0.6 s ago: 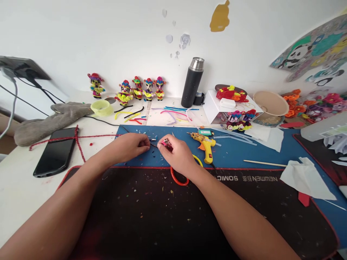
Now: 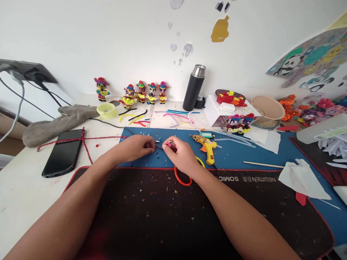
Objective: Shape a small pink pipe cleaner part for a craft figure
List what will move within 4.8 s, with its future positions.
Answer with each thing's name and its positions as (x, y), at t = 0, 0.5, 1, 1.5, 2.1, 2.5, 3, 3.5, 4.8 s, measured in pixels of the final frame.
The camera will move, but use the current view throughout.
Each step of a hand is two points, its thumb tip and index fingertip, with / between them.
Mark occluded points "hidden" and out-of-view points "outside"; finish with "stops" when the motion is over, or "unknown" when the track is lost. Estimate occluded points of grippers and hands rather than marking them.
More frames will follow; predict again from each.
tiny black pipe cleaner piece: (157, 152) (157, 152) (157, 152) (157, 152) (157, 152) (157, 152) (157, 152) (147, 148) (161, 141)
left hand: (153, 149)/(152, 152) (154, 151)/(156, 153) (154, 151)/(154, 154) (143, 130)/(141, 132) (144, 129)/(143, 131) (145, 130)/(146, 132) (143, 128)/(144, 128) (143, 146)/(148, 148) (160, 141)/(158, 141)
right hand: (164, 145)/(164, 146) (164, 145)/(163, 147) (164, 145)/(163, 147) (164, 147)/(163, 149) (162, 149)/(163, 152) (162, 151)/(162, 153) (162, 151)/(162, 153) (166, 144)/(166, 146) (165, 144)/(164, 144)

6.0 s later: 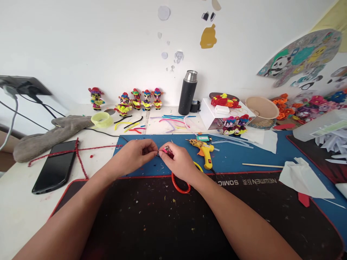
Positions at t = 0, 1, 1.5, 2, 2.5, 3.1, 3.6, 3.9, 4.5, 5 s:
pink lighter: (168, 152) (171, 146) (181, 147) stops
red and yellow scissors: (184, 178) (184, 178) (184, 178) (178, 174) (178, 175) (187, 173) (169, 188) (161, 190) (143, 162) (155, 165)
tiny black pipe cleaner piece: (158, 152) (151, 147) (149, 148) hidden hidden hidden hidden (153, 149) (131, 126) (138, 129)
left hand: (157, 152)/(157, 155) (152, 149)/(151, 151) (149, 149)/(150, 151) (149, 150)/(149, 151) (149, 150)/(148, 151) (157, 158)/(155, 157) (158, 153)/(156, 152) (158, 149)/(155, 149) (132, 125)/(133, 127) (139, 130)/(138, 132)
right hand: (160, 152)/(160, 154) (168, 148)/(172, 151) (177, 145)/(180, 140) (180, 182)/(182, 167) (182, 179)/(182, 166) (183, 167)/(186, 165) (174, 173)/(169, 168) (156, 176)/(153, 168) (149, 151)/(138, 151) (144, 160)/(142, 160)

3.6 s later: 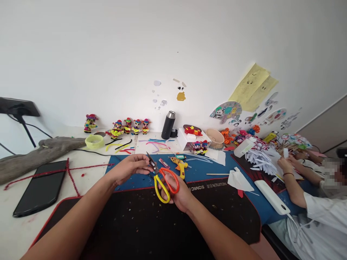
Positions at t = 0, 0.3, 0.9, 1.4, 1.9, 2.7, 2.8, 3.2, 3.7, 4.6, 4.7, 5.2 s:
red and yellow scissors: (162, 179) (157, 183) (146, 166) (151, 170) (152, 173) (153, 172) (153, 172) (153, 172) (153, 173) (152, 175) stops
tiny black pipe cleaner piece: hidden (149, 161) (131, 147) (135, 149) (138, 151) (139, 153) (139, 153) (139, 154) (140, 156) (140, 157) (140, 158) (138, 160)
left hand: (153, 163)/(149, 164) (152, 161)/(148, 162) (131, 146)/(130, 148) (135, 149)/(133, 151) (136, 153)/(136, 153) (137, 155)/(137, 156) (138, 155)/(137, 156) (137, 155)/(137, 157) (138, 157)/(137, 159) (139, 158)/(137, 160) (139, 158)/(137, 161) (136, 161)/(135, 164)
right hand: (163, 174)/(158, 176) (151, 179)/(145, 178) (147, 161)/(133, 166) (142, 169)/(136, 173) (139, 172)/(138, 173) (139, 172)/(140, 176) (139, 172)/(141, 176) (139, 172)/(143, 177) (141, 174)/(143, 178) (144, 180)/(142, 180) (143, 180)/(143, 180) (141, 183)/(142, 182)

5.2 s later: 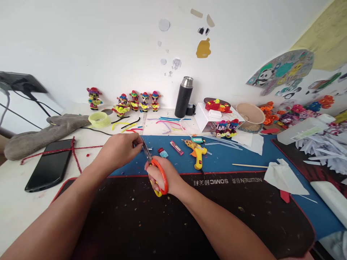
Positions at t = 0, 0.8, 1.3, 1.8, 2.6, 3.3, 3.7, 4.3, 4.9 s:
red and yellow scissors: (155, 168) (167, 161) (185, 162) (183, 164) (182, 163) (179, 164) (172, 165) (169, 163) (169, 163)
short pink pipe cleaner: hidden (136, 127) (136, 127) (140, 127) (145, 135) (154, 134) stops
tiny black pipe cleaner piece: (143, 143) hidden hidden hidden hidden hidden (144, 144) (155, 154) (157, 154)
left hand: (140, 145)/(140, 147) (136, 148)/(136, 151) (132, 130)/(136, 131) (140, 128)/(141, 131) (148, 131)/(144, 136) (135, 128)/(132, 133) (144, 140)/(143, 146) (156, 151)/(154, 157) (155, 154)/(156, 155)
right hand: (146, 171)/(147, 170) (159, 156)/(158, 156) (174, 156)/(176, 163) (171, 160)/(173, 166) (170, 156)/(177, 167) (171, 163)/(178, 157) (171, 160)/(171, 160) (156, 155)/(156, 158) (157, 152)/(162, 159)

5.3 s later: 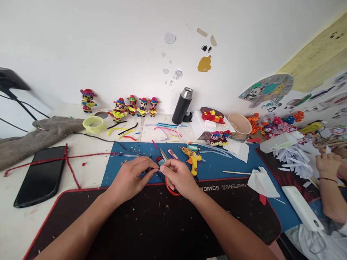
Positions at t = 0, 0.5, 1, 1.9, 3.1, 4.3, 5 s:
tiny black pipe cleaner piece: (159, 168) (158, 168) (159, 167) (159, 169) (159, 170) (151, 159) (149, 157)
left hand: (157, 168)/(159, 171) (156, 169)/(157, 173) (158, 168)/(155, 172) (159, 169)/(156, 172) (157, 171)/(156, 175) (151, 161)/(147, 162) (150, 157)/(146, 160)
right hand: (159, 166)/(162, 172) (158, 166)/(162, 171) (162, 165)/(162, 169) (159, 167)/(162, 170) (159, 169)/(162, 172) (164, 179)/(162, 185) (172, 154)/(174, 154)

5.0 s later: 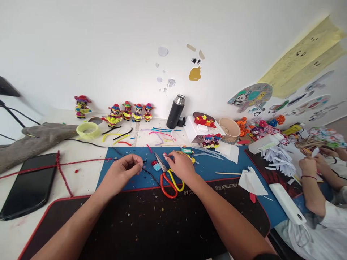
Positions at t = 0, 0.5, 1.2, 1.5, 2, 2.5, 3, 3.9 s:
pink lighter: (166, 157) (164, 159) (159, 177) (160, 178) (158, 178) (157, 173) (151, 170) hidden
left hand: (145, 161)/(142, 164) (146, 163)/(142, 166) (148, 165)/(146, 167) (151, 167)/(147, 171) (145, 159)/(142, 163) (144, 158)/(141, 161) (144, 159)/(141, 162) (147, 161)/(144, 165)
right hand: (167, 157)/(169, 157) (165, 159)/(169, 160) (154, 172)/(158, 173) (153, 172)/(155, 175) (152, 166)/(151, 177) (155, 161)/(145, 179) (147, 168)/(149, 174) (145, 166)/(148, 178)

